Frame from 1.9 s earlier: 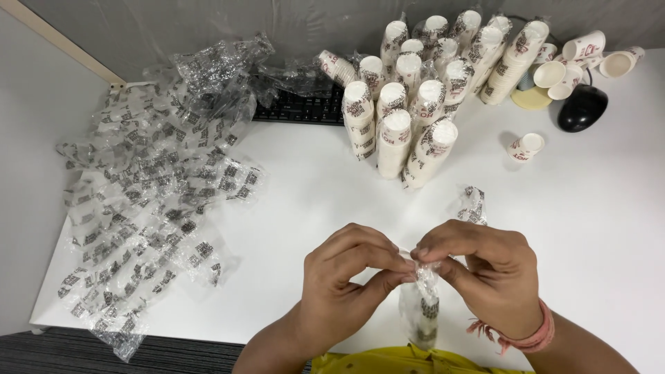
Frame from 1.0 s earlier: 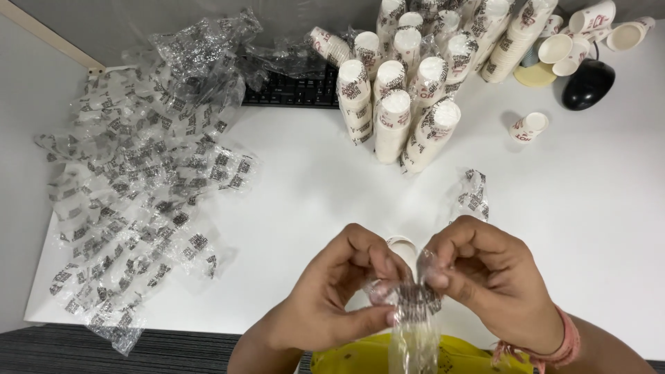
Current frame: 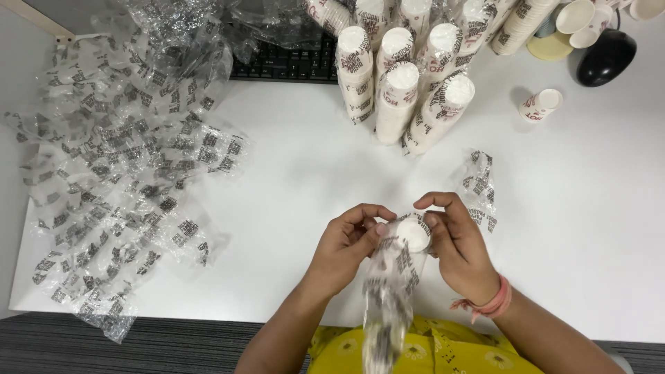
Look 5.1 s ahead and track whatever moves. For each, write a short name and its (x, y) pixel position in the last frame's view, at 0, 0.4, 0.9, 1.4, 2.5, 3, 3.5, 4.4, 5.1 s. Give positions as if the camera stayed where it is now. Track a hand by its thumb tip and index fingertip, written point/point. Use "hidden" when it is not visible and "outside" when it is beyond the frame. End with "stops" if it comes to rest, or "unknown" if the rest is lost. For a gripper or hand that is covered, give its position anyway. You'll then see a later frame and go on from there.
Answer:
clear printed plastic sleeve: (391, 291) (402, 241) (390, 230) (392, 246) (384, 294) (408, 262) (423, 257) (389, 259) (377, 127)
tall stack of paper cups: (412, 237) (402, 243) (392, 232) (398, 250) (396, 293) (410, 259) (431, 254) (392, 260) (378, 127)
left hand: (381, 227)/(392, 219) (372, 230)/(378, 227) (366, 230)/(366, 205) (375, 243)/(370, 209) (398, 292)/(386, 244) (410, 279)/(399, 233) (426, 274)/(406, 224) (390, 186)/(397, 189) (395, 152)/(362, 139)
right hand: (428, 219)/(414, 210) (407, 252)/(398, 221) (399, 231)/(399, 194) (402, 237)/(398, 209) (408, 273)/(402, 268) (431, 306)/(429, 266) (423, 275)/(437, 229) (411, 196)/(404, 211) (471, 219)/(475, 193)

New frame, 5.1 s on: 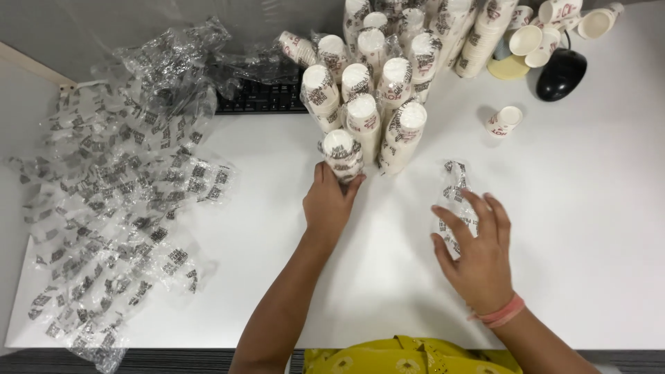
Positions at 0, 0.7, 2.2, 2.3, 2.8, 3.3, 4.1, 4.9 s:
clear printed plastic sleeve: (343, 158) (332, 150) stops
tall stack of paper cups: (343, 158) (332, 150) stops
clear printed plastic sleeve: (455, 203) (301, 235) hidden hidden hidden hidden hidden hidden
white printed paper cup: (504, 122) (504, 122) (405, 253) (404, 250) (414, 239) (434, 205) (438, 187) (438, 187)
black computer mouse: (561, 74) (561, 74) (559, 71) (584, 63) (593, 75) stops
short stack of paper cups: (541, 49) (541, 49) (541, 49) (541, 49) (518, 96) (472, 191) (462, 176) (464, 179)
left hand: (364, 179)/(334, 169) (306, 248)/(278, 222) (421, 263)/(406, 223) (421, 260)/(404, 221) (430, 252)/(422, 210) (458, 231)/(436, 185) (454, 198)/(437, 169) (454, 207)/(441, 167)
right hand: (432, 238)/(431, 212) (334, 279)/(314, 249) (534, 98)/(536, 78) (560, 93)/(559, 82) (510, 111)/(508, 88) (474, 200)/(474, 176) (467, 179)/(458, 155) (451, 194)/(459, 163)

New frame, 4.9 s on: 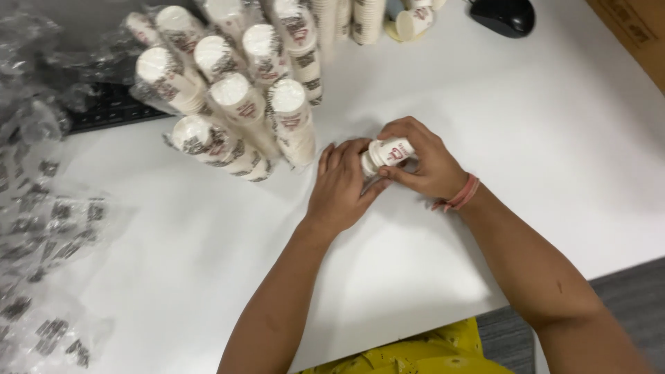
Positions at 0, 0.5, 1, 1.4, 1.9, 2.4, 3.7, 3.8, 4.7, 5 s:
short stack of paper cups: (392, 152) (386, 163) (406, 147) (428, 135) (426, 143) (426, 144) (397, 159) (397, 159) hidden hidden
white printed paper cup: (414, 22) (414, 22) (414, 22) (414, 22) (414, 22) (414, 22) (414, 22) (414, 22) (378, 159) (392, 147)
left hand: (388, 183)/(368, 143) (383, 178)/(375, 144) (387, 181)/(372, 151) (387, 178)/(373, 147) (391, 179)/(371, 134) (399, 189)/(365, 130) (398, 195)/(364, 120) (403, 195)/(370, 125) (394, 178)/(373, 135) (398, 177)/(375, 139)
right hand: (383, 171)/(382, 135) (388, 180)/(379, 148) (401, 165)/(397, 130) (407, 153)/(423, 121) (401, 156)/(423, 129) (401, 160)/(426, 119) (420, 71)/(443, 29) (412, 50)/(434, 6) (373, 167)/(366, 153) (407, 123)/(398, 124)

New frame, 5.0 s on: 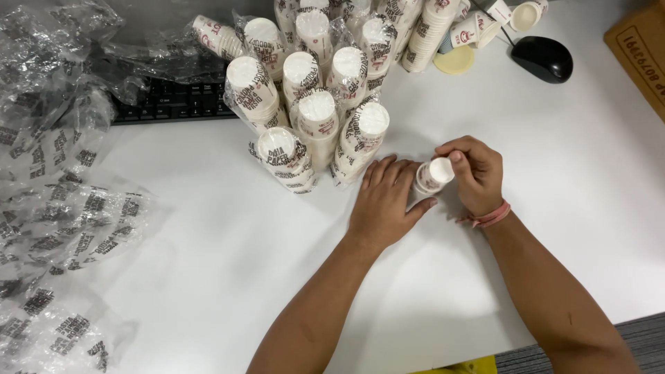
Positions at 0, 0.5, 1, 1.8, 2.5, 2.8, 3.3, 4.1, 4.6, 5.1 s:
white printed paper cup: (470, 29) (470, 29) (459, 134) (473, 201) (431, 185) (435, 190) (433, 180) (437, 183) (439, 174) (434, 176)
white printed paper cup: (478, 25) (478, 25) (478, 25) (478, 25) (478, 25) (478, 25) (497, 11) (494, 1) outside (505, 55)
left hand: (435, 203)/(415, 163) (432, 209)/(416, 164) (428, 205)/(420, 166) (423, 198)/(414, 162) (423, 203)/(411, 168) (438, 211)/(421, 154) (438, 206)/(423, 158) (435, 207)/(427, 160) (437, 200)/(428, 155) (430, 200)/(422, 155)
right hand: (452, 152)/(441, 151) (459, 65)/(486, 29) (485, 117)/(489, 92) (475, 200)/(477, 176) (432, 171)/(417, 171) (473, 111)/(457, 111) (483, 35)/(485, 14) (481, 26)/outside outside (491, 64)/(507, 43)

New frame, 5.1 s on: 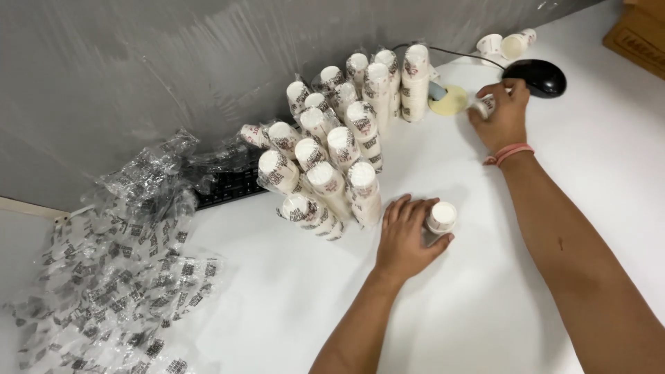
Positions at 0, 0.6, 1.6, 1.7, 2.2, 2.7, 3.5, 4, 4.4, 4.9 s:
white printed paper cup: (441, 217) (444, 237) (444, 237) hidden hidden hidden hidden hidden hidden hidden
white printed paper cup: (484, 105) (441, 195) (420, 204) (419, 205) (434, 228) (433, 224) (440, 221) (439, 219) (440, 225) hidden
white printed paper cup: hidden hidden (475, 215) (456, 229) hidden hidden hidden hidden hidden hidden
white printed paper cup: hidden hidden hidden hidden hidden hidden hidden (441, 70) (468, 170) (440, 222)
wrapped stack of paper cups: (415, 83) (415, 83) (415, 83) (415, 83) (415, 83) (415, 83) (417, 93) (415, 116) stops
left hand: (449, 238)/(432, 200) (432, 223)/(422, 198) (403, 206)/(409, 212) (402, 206)/(409, 209) (415, 215)/(417, 196) (413, 215)/(417, 198) (458, 234)/(443, 197) (458, 232)/(442, 196) (462, 238)/(436, 195) (466, 242)/(418, 185)
right hand: (480, 112)/(485, 94) (450, 198)/(430, 173) (476, 218)/(475, 196) (457, 241)/(452, 215) (428, 250)/(428, 219) (428, 241)/(419, 206) (431, 82)/(427, 71) (438, 89)/(441, 75) (475, 167)/(469, 156) (464, 161)/(461, 140)

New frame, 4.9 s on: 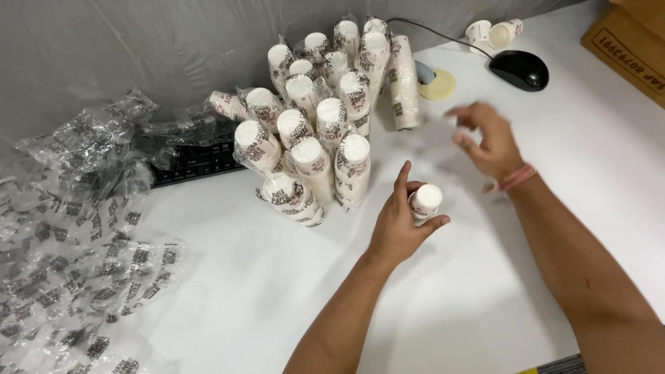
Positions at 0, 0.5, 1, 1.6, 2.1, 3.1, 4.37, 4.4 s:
white printed paper cup: (425, 201) (429, 201) (420, 201) (419, 214) (427, 218) hidden hidden hidden
short stack of paper cups: (505, 33) (511, 19) (454, 159) (465, 143) (452, 186) (406, 184) (408, 195) (408, 196)
white printed paper cup: (478, 33) (479, 31) (459, 139) (440, 201) hidden hidden hidden hidden
left hand: (450, 221)/(405, 162) (447, 215)/(411, 160) (445, 217)/(402, 160) (439, 228)/(407, 173) (444, 238)/(429, 193) (404, 204)/(393, 173) (402, 214)/(394, 182) (403, 213)/(396, 181)
right hand: (452, 139)/(449, 118) (468, 46)/(485, 19) (445, 172)/(456, 151) (475, 152)/(494, 130) (451, 199)/(454, 159) (438, 236)/(429, 201) (435, 242)/(421, 214) (432, 244)/(418, 218)

